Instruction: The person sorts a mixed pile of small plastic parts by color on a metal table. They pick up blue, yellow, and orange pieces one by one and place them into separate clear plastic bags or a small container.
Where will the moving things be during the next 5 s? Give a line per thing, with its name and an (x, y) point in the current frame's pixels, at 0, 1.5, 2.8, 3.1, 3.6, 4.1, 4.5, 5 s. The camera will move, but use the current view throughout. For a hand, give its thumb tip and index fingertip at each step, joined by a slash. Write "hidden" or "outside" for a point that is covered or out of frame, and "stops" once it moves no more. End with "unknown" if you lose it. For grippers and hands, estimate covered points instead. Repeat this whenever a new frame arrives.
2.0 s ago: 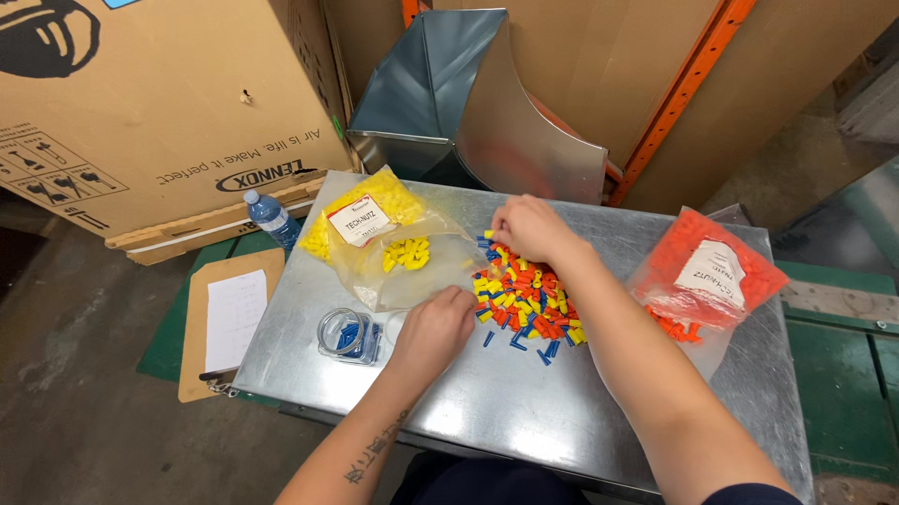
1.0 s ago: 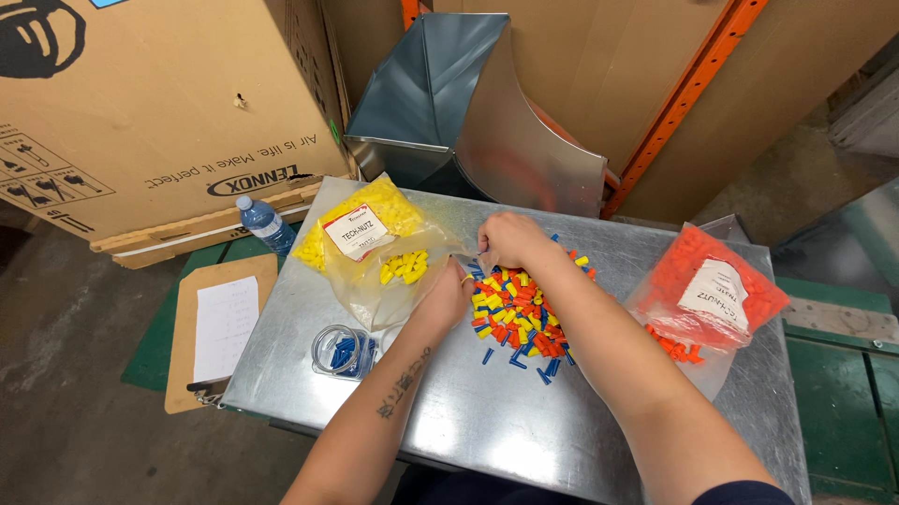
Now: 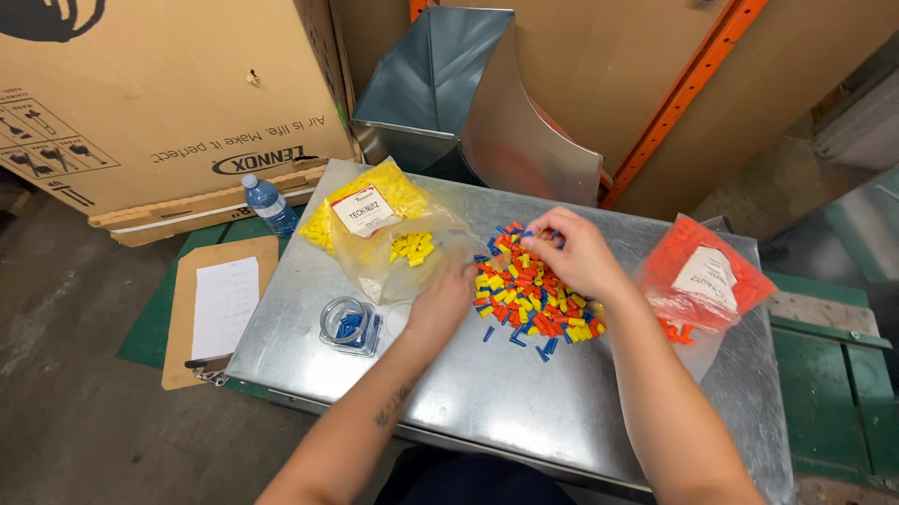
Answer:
blue plastic anchors: (531, 234) (510, 345) hidden hidden hidden hidden hidden hidden
blue plastic anchors: hidden hidden hidden hidden hidden hidden (476, 242) (436, 302)
left hand: (464, 280)/(472, 270) (346, 329)/(341, 328) (476, 281)/(472, 266) (486, 254)/(485, 247) (489, 260)/(477, 246) (485, 260)/(472, 247) (471, 261)/(468, 260) (432, 311)/(430, 301)
right hand: (527, 244)/(529, 235) (503, 349)/(505, 343) (501, 229)/(507, 230) (498, 237)/(505, 236) (493, 243)/(494, 237) (495, 248)/(495, 243) (497, 251)/(496, 247) (487, 241)/(495, 236)

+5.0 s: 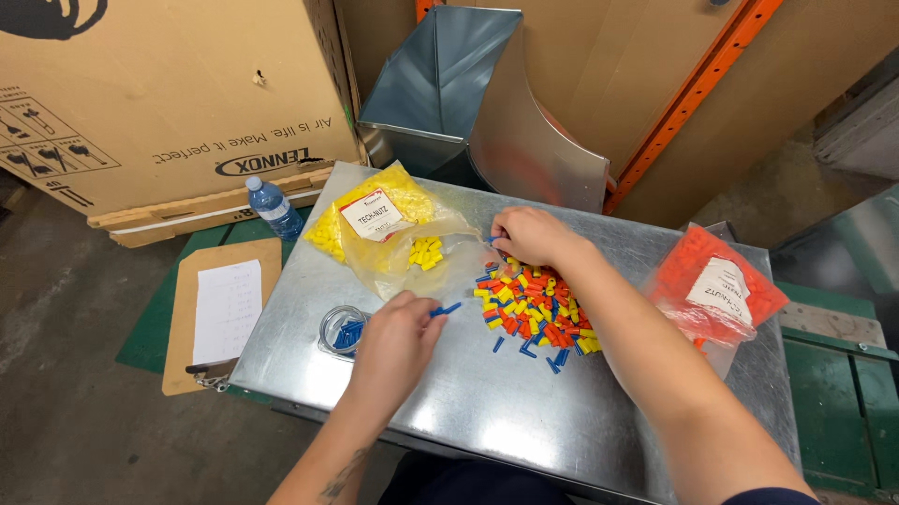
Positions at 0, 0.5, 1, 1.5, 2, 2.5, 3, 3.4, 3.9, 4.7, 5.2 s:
blue plastic anchors: (445, 310) (331, 315) hidden hidden hidden hidden hidden hidden hidden hidden hidden
blue plastic anchor: (493, 238) (478, 240) (488, 231) (335, 329) hidden hidden hidden hidden hidden hidden hidden
blue plastic anchor: hidden hidden hidden hidden hidden hidden (569, 351) (586, 355) (491, 356) hidden hidden
left hand: (442, 320)/(439, 309) (329, 328)/(326, 318) (340, 328)/(333, 315) (437, 418)/(433, 421) (465, 374)/(460, 370) (486, 325)/(488, 316) (489, 317)/(484, 315) (490, 330)/(481, 326) (348, 340)/(344, 335) (446, 377)/(441, 380) (501, 350)/(494, 347)
right hand: (496, 246)/(503, 241) (482, 250)/(486, 246) (486, 242)/(491, 231) (339, 335)/(338, 329) (459, 330)/(459, 316) (576, 375)/(580, 370) (572, 365)/(578, 364) (587, 371)/(593, 368) (493, 364)/(497, 357) (456, 335)/(455, 328) (558, 378)/(565, 373)

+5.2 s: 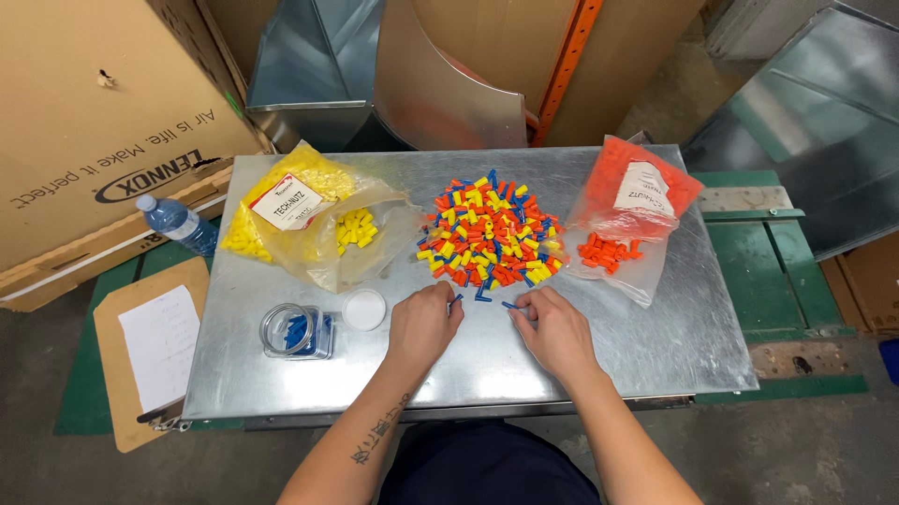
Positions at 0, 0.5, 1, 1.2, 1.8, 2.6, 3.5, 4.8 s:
blue plastic anchor: (455, 300) (313, 303) hidden hidden hidden hidden hidden hidden
blue plastic anchor: (511, 306) (454, 307) (283, 318) hidden hidden hidden hidden hidden
blue plastic anchor: (482, 297) (482, 297) (482, 297) (482, 297) (432, 301) (345, 308) hidden hidden
left hand: (454, 305)/(447, 304) (313, 318)/(305, 320) (315, 345)/(312, 372) (381, 353)/(377, 363) (488, 293)/(484, 282) (348, 319)/(342, 306) (481, 305)/(472, 298) (293, 332)/(288, 335)
right hand: (514, 316)/(521, 309) (460, 315)/(461, 311) (289, 320)/(289, 313) (349, 308)/(342, 301) (499, 320)/(501, 313) (509, 290)/(510, 284) (499, 279)/(501, 275) (492, 278)/(496, 273)

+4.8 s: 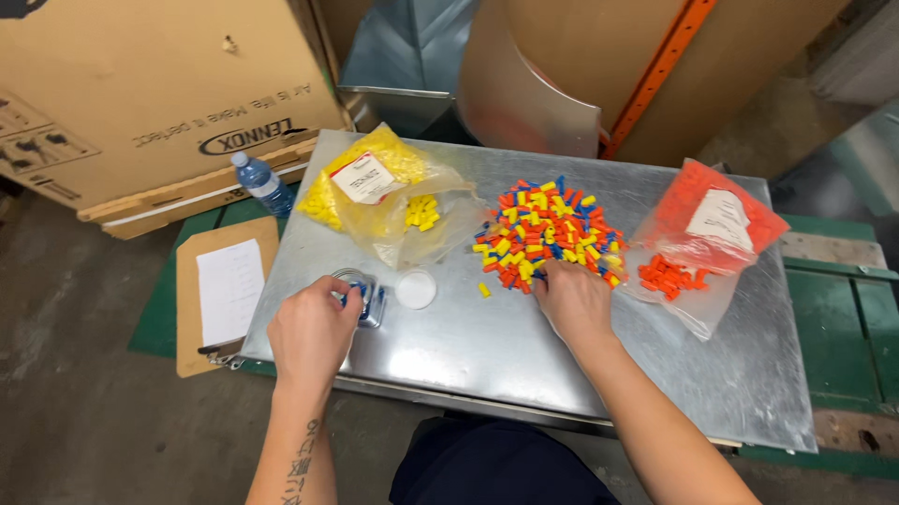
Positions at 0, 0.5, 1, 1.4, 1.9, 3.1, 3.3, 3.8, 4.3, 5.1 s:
yellow wire connector: (483, 290) (483, 290) (483, 290) (483, 290) (483, 290) (483, 290) hidden hidden hidden (439, 224)
blue plastic anchor: hidden (545, 276) (333, 283) hidden hidden hidden hidden hidden hidden hidden
blue plastic anchor: hidden hidden hidden hidden hidden (366, 265) (343, 287) hidden hidden hidden
blue plastic anchor: hidden hidden hidden hidden hidden (517, 271) (427, 283) hidden hidden hidden
left hand: (351, 297)/(346, 299) (355, 318)/(357, 320) (473, 384)/(461, 393) (463, 330)/(460, 316) (481, 231)/(478, 226) (359, 277)/(356, 278) (334, 294)/(330, 297) (411, 308)/(392, 323) (486, 299)/(489, 281) (449, 230)/(440, 217)
right hand: (543, 284)/(548, 280) (550, 285)/(553, 274) (337, 292)/(339, 283) (466, 283)/(464, 275) (556, 281)/(558, 273) (524, 277)/(527, 272) (435, 288)/(433, 282) (407, 288)/(403, 278) (574, 325)/(580, 319) (568, 350)/(570, 336)

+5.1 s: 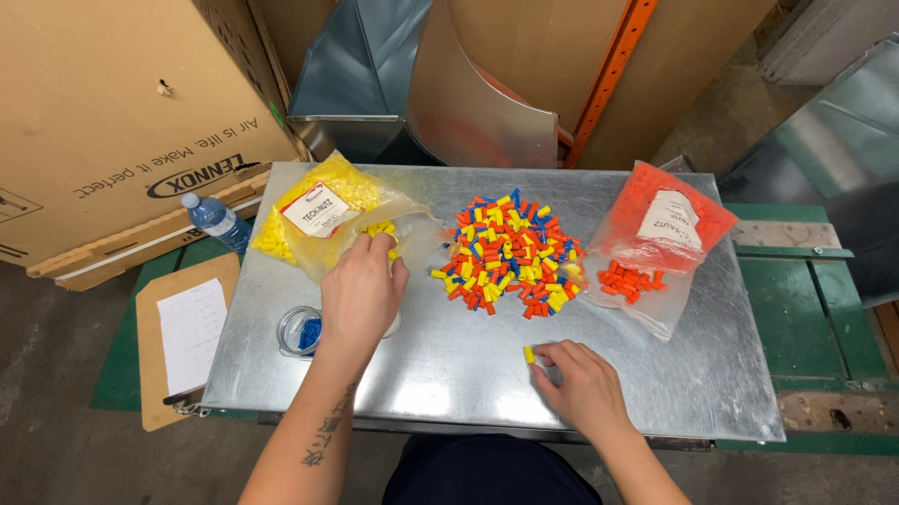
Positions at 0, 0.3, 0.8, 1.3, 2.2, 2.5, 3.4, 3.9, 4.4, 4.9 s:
yellow wire connector: (530, 355) (525, 351) (392, 251) hidden hidden hidden hidden hidden hidden hidden
yellow wire connectors: hidden hidden hidden hidden (506, 302) (493, 290) (521, 299) (431, 250) hidden hidden
left hand: (401, 261)/(391, 248) (427, 300)/(422, 295) (437, 312)/(431, 299) (439, 289)/(433, 284) (452, 293)/(442, 284) (451, 291)/(442, 278) (420, 266)/(410, 262) (452, 317)/(451, 307) (439, 283)/(443, 276) (413, 273)/(407, 265)
right hand: (534, 367)/(535, 353) (521, 355)/(521, 343) (397, 252)/(391, 242) (488, 290)/(491, 280) (511, 311)/(508, 295) (494, 297)/(491, 285) (521, 305)/(523, 294) (433, 256)/(428, 247) (469, 268)/(475, 267) (500, 309)/(503, 301)

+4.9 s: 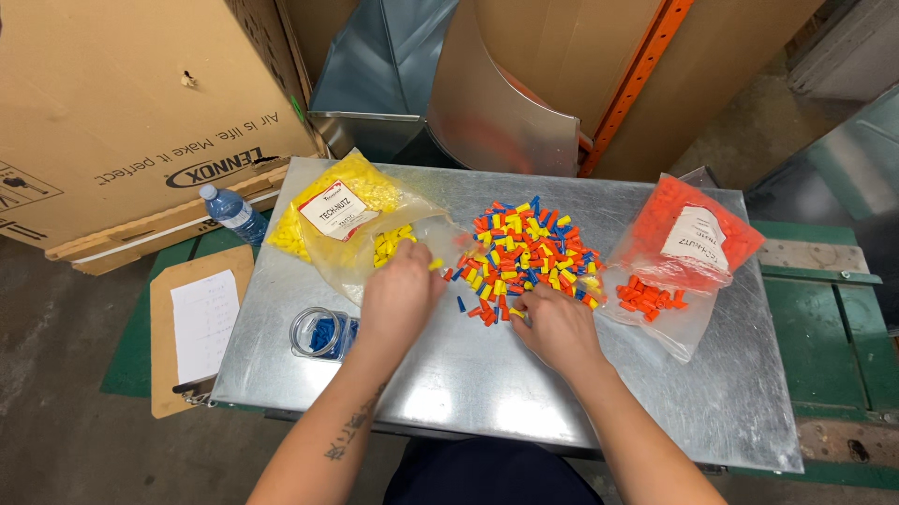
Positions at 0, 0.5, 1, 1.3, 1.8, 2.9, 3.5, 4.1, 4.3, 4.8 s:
yellow wire connector: (517, 313) (471, 270) hidden hidden hidden hidden hidden hidden hidden hidden
yellow wire connector: hidden hidden hidden (504, 281) (502, 286) (432, 247) hidden hidden hidden hidden
left hand: (433, 280)/(426, 271) (466, 306)/(460, 299) (468, 288)/(463, 276) (478, 282)/(466, 276) (478, 287)/(466, 281) (470, 305)/(464, 310) (478, 300)/(472, 298) (462, 278)/(458, 277) (424, 274)/(414, 268) (435, 273)/(430, 275)
right hand: (518, 321)/(522, 313) (472, 275)/(470, 267) (492, 257)/(487, 254) (503, 290)/(507, 280) (503, 296)/(511, 287) (434, 258)/(431, 245) (531, 257)/(530, 251) (549, 282)/(553, 269) (536, 281)/(541, 266) (439, 260)/(435, 243)

